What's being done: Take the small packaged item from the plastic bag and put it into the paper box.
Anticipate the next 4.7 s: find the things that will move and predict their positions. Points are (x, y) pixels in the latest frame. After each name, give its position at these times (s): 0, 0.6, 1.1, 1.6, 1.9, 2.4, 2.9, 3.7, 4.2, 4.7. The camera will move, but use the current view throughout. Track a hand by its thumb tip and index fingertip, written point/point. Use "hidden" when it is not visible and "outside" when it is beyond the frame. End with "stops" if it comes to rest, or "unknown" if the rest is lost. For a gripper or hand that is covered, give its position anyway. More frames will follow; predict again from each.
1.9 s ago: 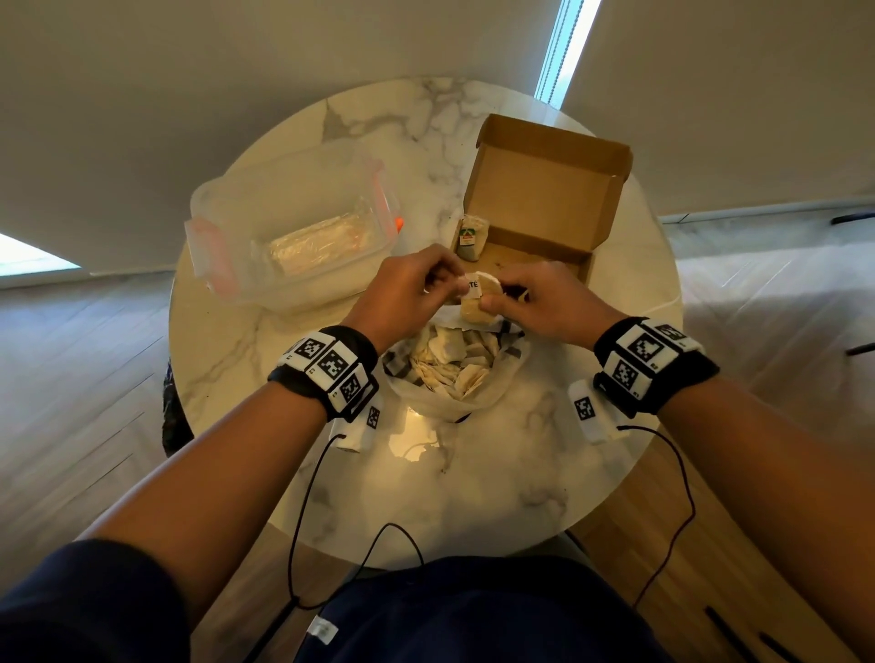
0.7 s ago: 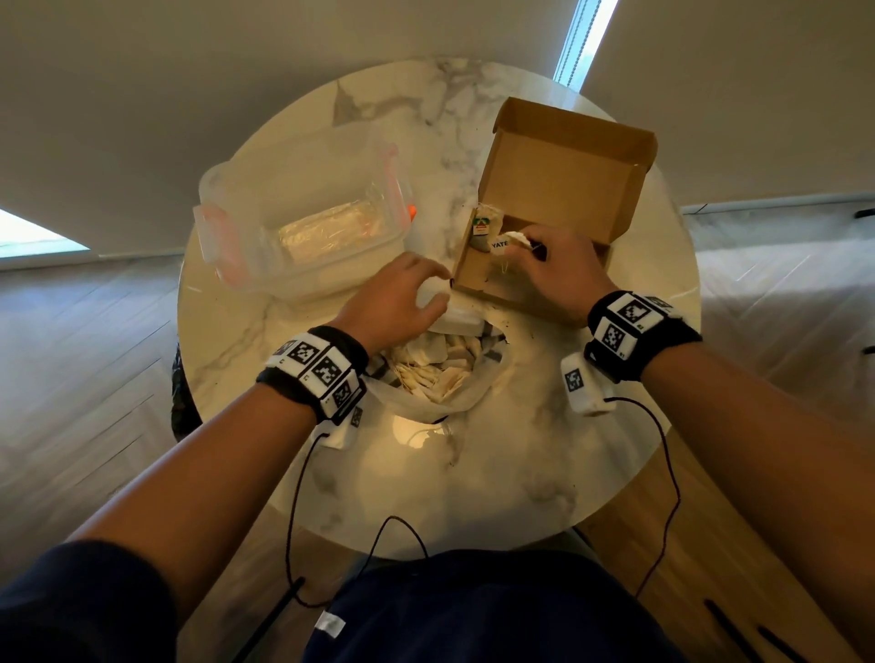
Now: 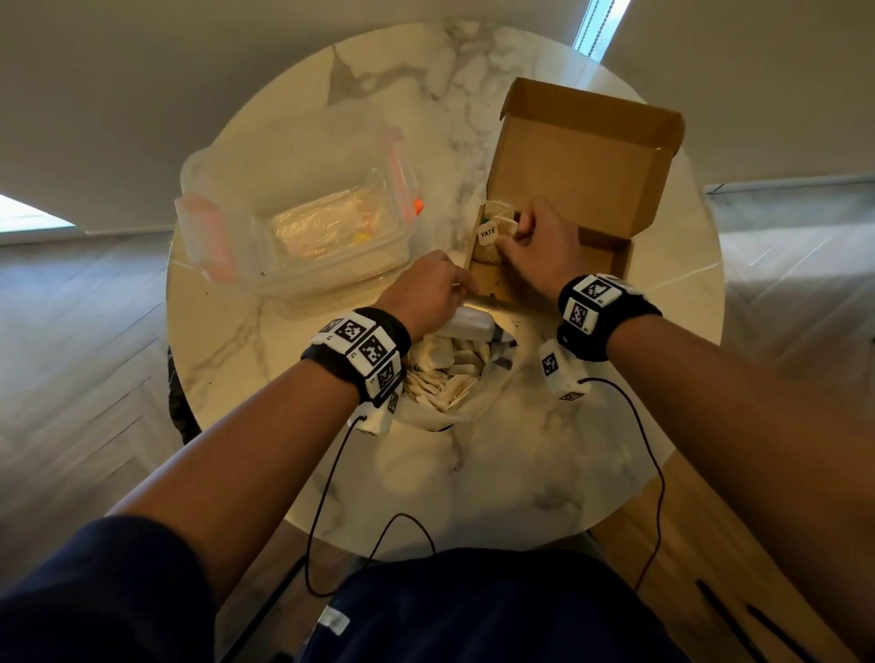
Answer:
beige tea bag: hidden hidden hidden hidden hidden (440, 359) (447, 344) (457, 344) (469, 329) (456, 340)
left hand: (463, 288)/(477, 286) (464, 288)/(473, 283) (438, 332)/(448, 325) (405, 363)/(438, 342) (422, 347)/(432, 338) (425, 380)/(429, 353) (431, 339)/(432, 332) (432, 350)/(444, 328) (435, 347)/(441, 338) (448, 332)/(449, 317)
right hand: (503, 241)/(521, 232) (500, 251)/(498, 230) (470, 320)/(462, 320) (470, 358)/(460, 359) (462, 366)/(453, 346) (458, 348)/(455, 345) (473, 342)/(466, 337) (467, 339)/(474, 343) (474, 329)/(481, 329) (474, 337)/(460, 329)

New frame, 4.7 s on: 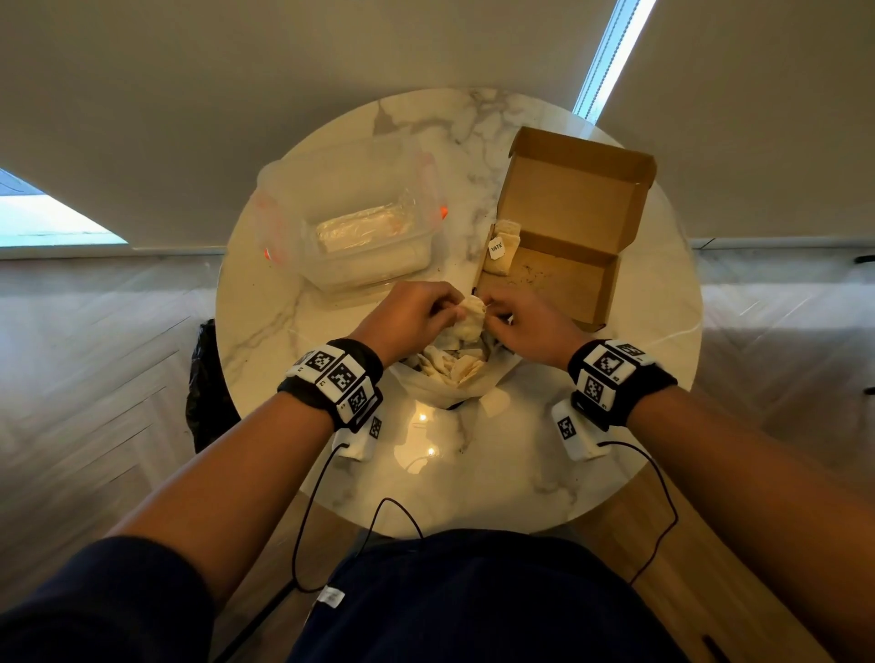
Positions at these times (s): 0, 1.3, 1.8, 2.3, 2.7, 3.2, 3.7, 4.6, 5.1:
beige tea bag: (470, 317) (497, 282) (502, 268) (498, 260) stops
beige tea bag: hidden hidden hidden hidden hidden hidden (471, 344) (483, 330) (472, 337)
left hand: (463, 310)/(465, 300) (484, 294)/(480, 297) (481, 291)/(489, 290) (481, 293)/(494, 296) (480, 289)/(486, 285) (472, 363)/(455, 357) (464, 339)/(461, 332) (455, 345)/(451, 350) (460, 320)/(457, 320)
right hand: (485, 319)/(473, 313) (502, 279)/(500, 273) (512, 265)/(514, 256) (492, 278)/(501, 260) (501, 269)/(505, 259) (491, 315)/(483, 315) (466, 348)/(467, 345) (482, 324)/(484, 332) (478, 330)/(466, 327)

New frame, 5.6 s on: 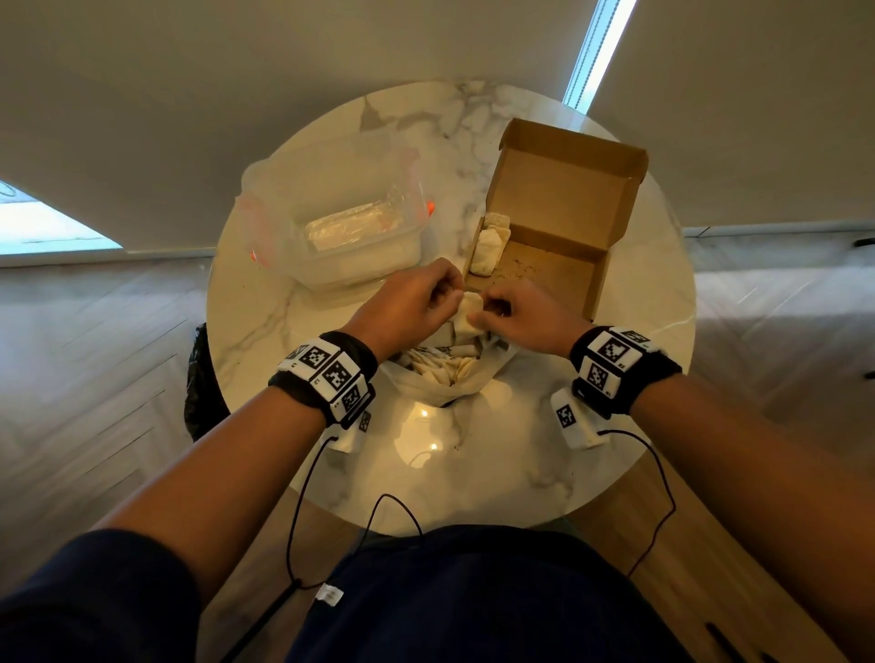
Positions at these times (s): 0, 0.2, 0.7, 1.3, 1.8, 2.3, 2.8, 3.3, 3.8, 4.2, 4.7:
beige tea bag: (469, 313) (483, 280) (486, 265) (483, 256) (483, 250) (482, 258) stops
tea bag with yellow tag: hidden hidden hidden hidden hidden hidden hidden (454, 324) (464, 330) (469, 322) (477, 312)
left hand: (461, 294)/(460, 287) (456, 266)/(460, 263) (462, 283)/(469, 281) (457, 283)/(472, 286) (459, 282)/(466, 279) (435, 339)/(446, 337) (460, 334)/(461, 334) (446, 313)/(445, 310) (457, 334)/(455, 325) (451, 336)/(453, 339) (460, 338)/(462, 338)
right hand: (471, 317)/(480, 322) (490, 282)/(495, 291) (494, 269)/(497, 272) (480, 285)/(490, 261) (487, 275)/(492, 262) (476, 320)/(474, 319) (492, 328)/(480, 327) (464, 326)/(470, 315) (477, 320)/(465, 317) (476, 324)/(475, 321) (480, 308)/(481, 313)

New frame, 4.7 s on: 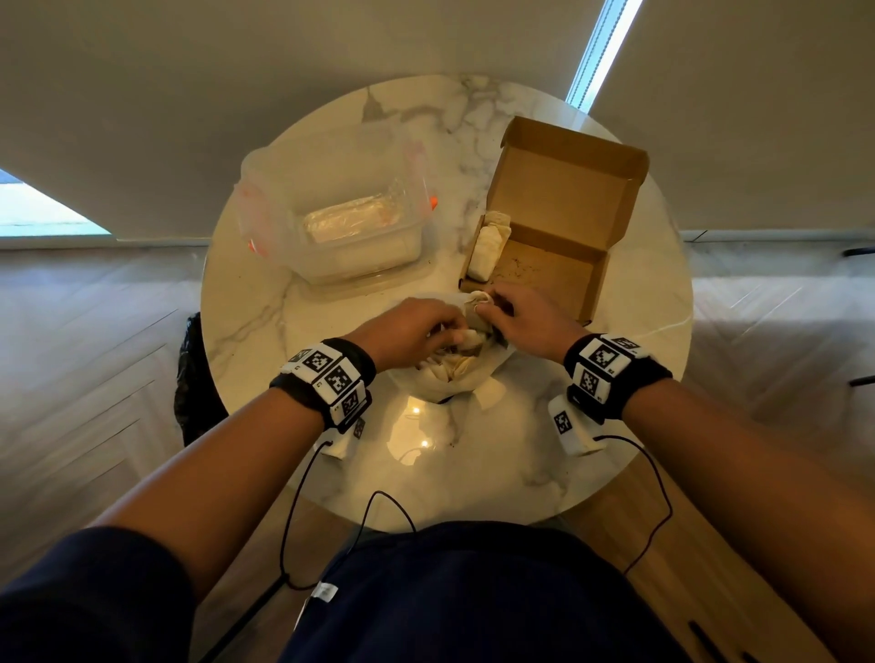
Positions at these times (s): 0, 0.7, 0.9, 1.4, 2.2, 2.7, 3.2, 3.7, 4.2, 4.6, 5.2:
tea bag with yellow tag: (477, 309) (473, 316) (473, 315) (473, 318) (462, 304) (469, 303) (488, 249) (481, 233) (474, 234) (487, 246) (488, 250)
left hand: (460, 335)/(461, 335) (437, 321)/(447, 320) (450, 336)/(452, 329) (445, 336)/(443, 327) (452, 304)/(451, 290) (452, 302)/(449, 300) (462, 298)/(460, 296) (493, 317)/(496, 272) (519, 315)/(512, 279) (503, 323)/(506, 310) (515, 319)/(513, 311)
right hand: (480, 305)/(481, 310) (480, 312)/(476, 312) (481, 312)/(477, 311) (483, 314)/(484, 314) (477, 307)/(473, 299) (467, 323)/(467, 298) (501, 251)/(500, 247) (494, 230)/(494, 222) (484, 229)/(481, 219) (497, 243)/(497, 234) (499, 248)/(498, 242)

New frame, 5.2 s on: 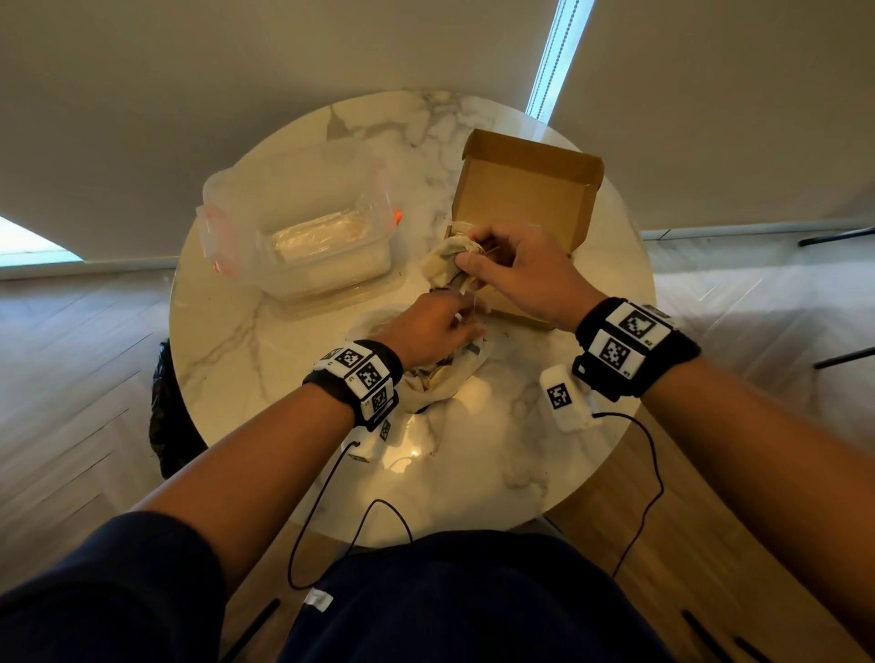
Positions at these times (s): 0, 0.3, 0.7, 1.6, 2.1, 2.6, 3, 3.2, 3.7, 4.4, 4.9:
tea bag with yellow tag: (450, 261) (480, 261) (458, 295) (464, 264) (449, 276) stops
tea bag with yellow tag: hidden hidden hidden hidden hidden hidden hidden hidden hidden (425, 339) (446, 317)
left hand: (483, 326)/(482, 318) (457, 321)/(463, 313) (444, 298)/(449, 280) (435, 282)/(435, 277) (439, 282)/(434, 278) (435, 289)/(442, 286) (425, 286)/(430, 286) (419, 293)/(426, 292) (385, 354)/(407, 337) (417, 333)/(420, 322) (410, 347)/(419, 336)
right hand: (460, 259)/(460, 253) (483, 259)/(482, 251) (461, 299)/(456, 287) (463, 259)/(463, 259) (450, 277)/(468, 262) (452, 292)/(464, 281) (456, 285)/(461, 275) (461, 283)/(462, 277) (448, 345)/(437, 346) (423, 352)/(425, 331) (450, 318)/(455, 320)

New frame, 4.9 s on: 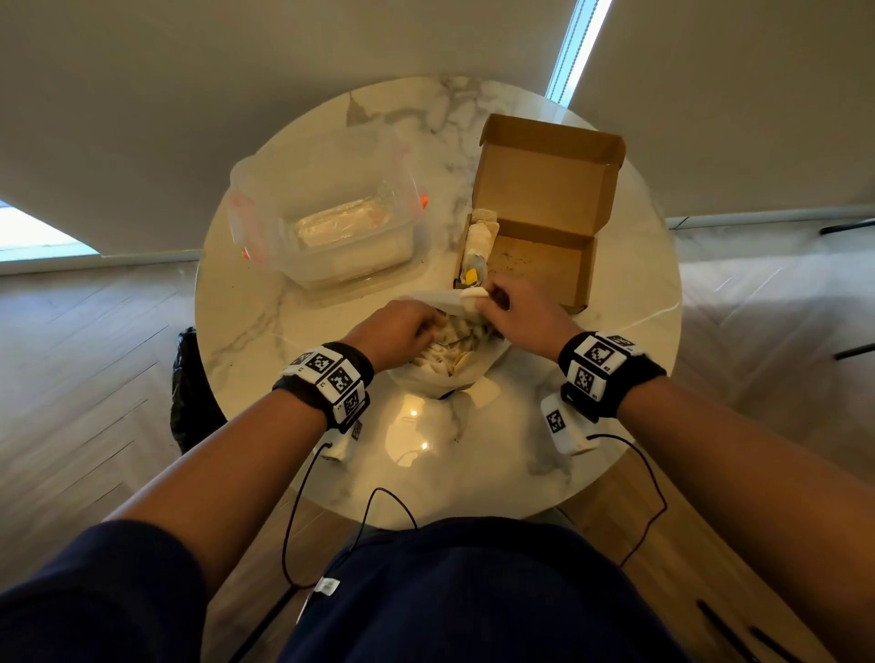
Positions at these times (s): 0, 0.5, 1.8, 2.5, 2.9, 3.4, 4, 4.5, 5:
tea bag with yellow tag: (473, 302) (478, 305) (472, 304) (467, 314) (486, 282) (532, 211) (520, 235) (540, 221) (534, 247)
left hand: (436, 332)/(444, 322) (459, 328)/(455, 322) (448, 330)/(460, 322) (464, 304)/(464, 291) (469, 279)/(476, 264) (478, 281)/(489, 269) (491, 271)/(490, 230) (507, 276)/(509, 274) (489, 262)/(497, 256)
right hand: (477, 303)/(482, 305) (481, 306)/(488, 307) (479, 301)/(481, 303) (479, 317)/(470, 316) (490, 279)/(487, 283) (539, 208)/(536, 209) (525, 234)/(521, 233) (549, 220)/(544, 220) (539, 242)/(535, 244)

